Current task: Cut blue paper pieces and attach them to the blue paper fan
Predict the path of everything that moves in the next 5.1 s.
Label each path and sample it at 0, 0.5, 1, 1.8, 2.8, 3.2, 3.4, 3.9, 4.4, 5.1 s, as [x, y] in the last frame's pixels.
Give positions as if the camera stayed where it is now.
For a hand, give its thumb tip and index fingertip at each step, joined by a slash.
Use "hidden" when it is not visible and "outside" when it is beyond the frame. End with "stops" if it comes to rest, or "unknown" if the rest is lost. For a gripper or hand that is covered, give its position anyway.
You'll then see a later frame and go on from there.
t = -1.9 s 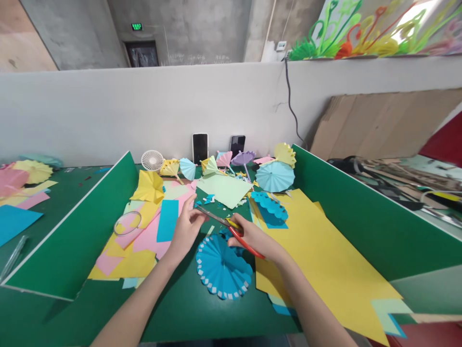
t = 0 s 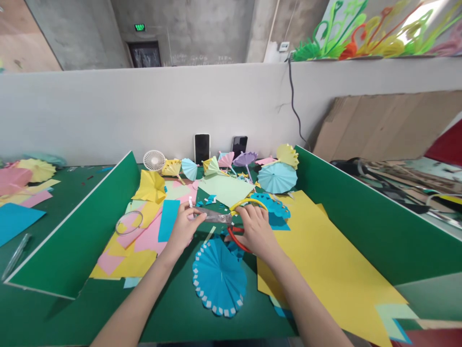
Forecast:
thin roll of white tape: hidden hidden [203, 207] [202, 208] [177, 203] [204, 211] [206, 214] [209, 218] [209, 218] [196, 212]
left hand: [206, 212]/[204, 217] [192, 205]/[193, 210] [217, 229]/[221, 227] [219, 227]/[221, 225] [197, 207]/[199, 210] [215, 220]/[218, 221] [216, 222]/[223, 221] [220, 226]/[227, 223] [221, 227]/[229, 221] [213, 221]/[222, 212]
right hand: [225, 231]/[234, 213] [238, 226]/[243, 216] [235, 217]/[228, 211] [231, 222]/[231, 229] [227, 222]/[229, 230] [223, 224]/[222, 230] [224, 222]/[222, 227] [226, 221]/[230, 231] [228, 222]/[225, 225] [230, 222]/[230, 226]

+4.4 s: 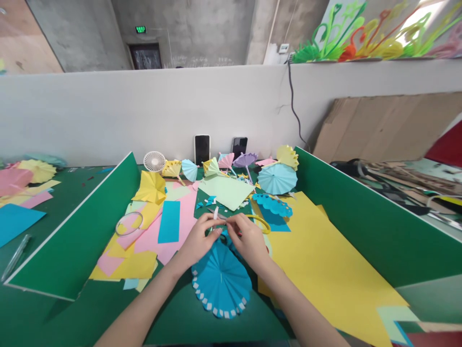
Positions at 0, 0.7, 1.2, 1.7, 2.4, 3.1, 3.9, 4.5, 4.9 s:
thin roll of white tape: [209, 219] [196, 213] [181, 212] [185, 213] [184, 213] [186, 215] [191, 226] [191, 228] [191, 231]
small light green paper strip: [210, 237] [210, 237] [210, 237] [210, 237] [214, 232] [211, 226] [221, 234] [211, 228] [213, 226]
left hand: [221, 228]/[229, 222] [213, 222]/[222, 213] [197, 217]/[203, 217] [201, 220]/[206, 218] [200, 219]/[206, 216] [197, 212]/[201, 201] [196, 205]/[196, 204] [197, 206]/[196, 195] [198, 206]/[197, 209]
right hand: [228, 223]/[225, 226] [230, 223]/[230, 227] [219, 229]/[217, 236] [215, 228]/[214, 232] [217, 219]/[214, 223] [219, 218]/[217, 217] [224, 234]/[224, 235] [214, 222]/[212, 224] [220, 211]/[216, 212]

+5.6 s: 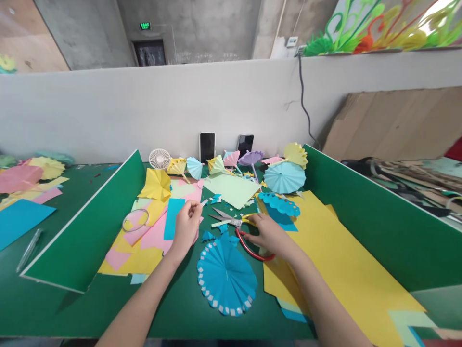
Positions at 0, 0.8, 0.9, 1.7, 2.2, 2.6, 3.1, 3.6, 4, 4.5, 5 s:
blue pleated paper fan with white tabs: [227, 275] [227, 275] [227, 275] [227, 275] [227, 275] [227, 275] [227, 275] [227, 275] [227, 273] [225, 253] [227, 242]
left hand: [202, 205]/[201, 210] [207, 211]/[208, 213] [209, 211]/[210, 214] [211, 211]/[211, 214] [212, 210]/[210, 216] [204, 205]/[202, 207] [206, 206]/[204, 208] [207, 207]/[205, 208] [204, 206]/[204, 194] [221, 228]/[219, 228] [218, 220]/[215, 223]
right hand: [245, 232]/[246, 222] [225, 237]/[237, 229] [226, 236]/[237, 229] [226, 236]/[238, 231] [228, 228]/[243, 225] [244, 228]/[247, 221] [228, 216]/[223, 214] [227, 212]/[224, 213] [224, 245]/[215, 223] [226, 222]/[226, 217] [223, 216]/[220, 218]

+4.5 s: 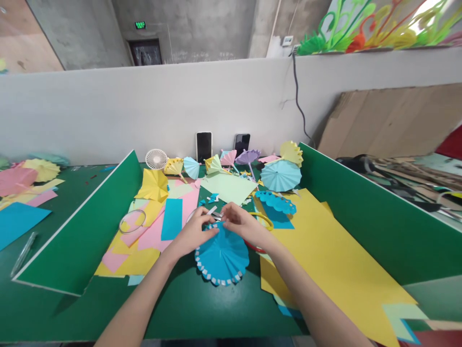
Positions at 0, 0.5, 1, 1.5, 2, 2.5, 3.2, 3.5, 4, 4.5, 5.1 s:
blue pleated paper fan with white tabs: [222, 253] [224, 242] [223, 244] [223, 242] [219, 241] [223, 242] [224, 244] [229, 250] [227, 254] stops
left hand: [218, 228]/[216, 228] [215, 220]/[213, 223] [215, 221]/[213, 224] [213, 220]/[210, 224] [209, 217]/[207, 222] [212, 219]/[211, 220] [214, 218]/[212, 220] [202, 205]/[197, 195] [196, 204]/[198, 204] [194, 203]/[196, 196] [203, 207]/[196, 190]
right hand: [223, 222]/[223, 216] [220, 216]/[217, 218] [221, 217]/[215, 219] [221, 219]/[210, 221] [220, 219]/[207, 210] [223, 219]/[212, 212] [223, 220]/[212, 212] [222, 223]/[213, 219] [242, 228]/[245, 221] [238, 222]/[245, 215] [226, 235]/[240, 225]

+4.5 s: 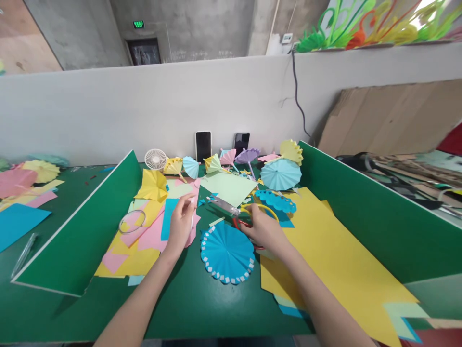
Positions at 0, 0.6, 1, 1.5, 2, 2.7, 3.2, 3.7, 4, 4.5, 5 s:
thin roll of white tape: [191, 224] [198, 221] hidden hidden hidden [173, 206] [177, 207] [197, 207] [198, 212] [190, 211] [193, 221]
left hand: [194, 202]/[196, 196] [203, 207]/[196, 189] [210, 212]/[210, 198] [209, 213]/[212, 201] [207, 213]/[211, 203] [204, 208]/[205, 201] [200, 206]/[202, 208] [209, 209]/[219, 212] [217, 216]/[226, 213] [221, 226]/[215, 207] [215, 234]/[216, 234]
right hand: [238, 222]/[245, 214] [226, 234]/[240, 224] [227, 233]/[240, 225] [227, 231]/[240, 227] [227, 231]/[243, 227] [230, 225]/[240, 215] [232, 225]/[243, 216] [239, 213]/[235, 213] [228, 215]/[226, 218] [234, 216]/[236, 222] [234, 215]/[232, 221]

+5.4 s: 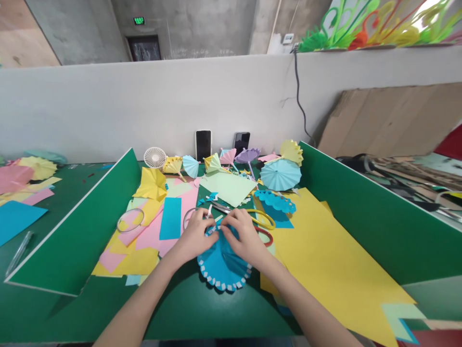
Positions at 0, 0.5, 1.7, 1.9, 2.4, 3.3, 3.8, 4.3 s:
blue pleated paper fan with white tabs: [224, 256] [226, 255] [226, 249] [224, 251] [222, 274] stops
left hand: [215, 231]/[218, 231] [216, 231]/[220, 232] [215, 225]/[216, 229] [216, 224]/[216, 230] [200, 207]/[201, 199] [198, 204]/[200, 201] [205, 209]/[199, 192] [208, 212]/[207, 198]
right hand: [223, 226]/[221, 230] [223, 227]/[220, 230] [229, 222]/[225, 224] [229, 223]/[226, 225] [238, 217]/[235, 213] [230, 229]/[237, 214] [226, 238]/[229, 222] [229, 237]/[235, 227]

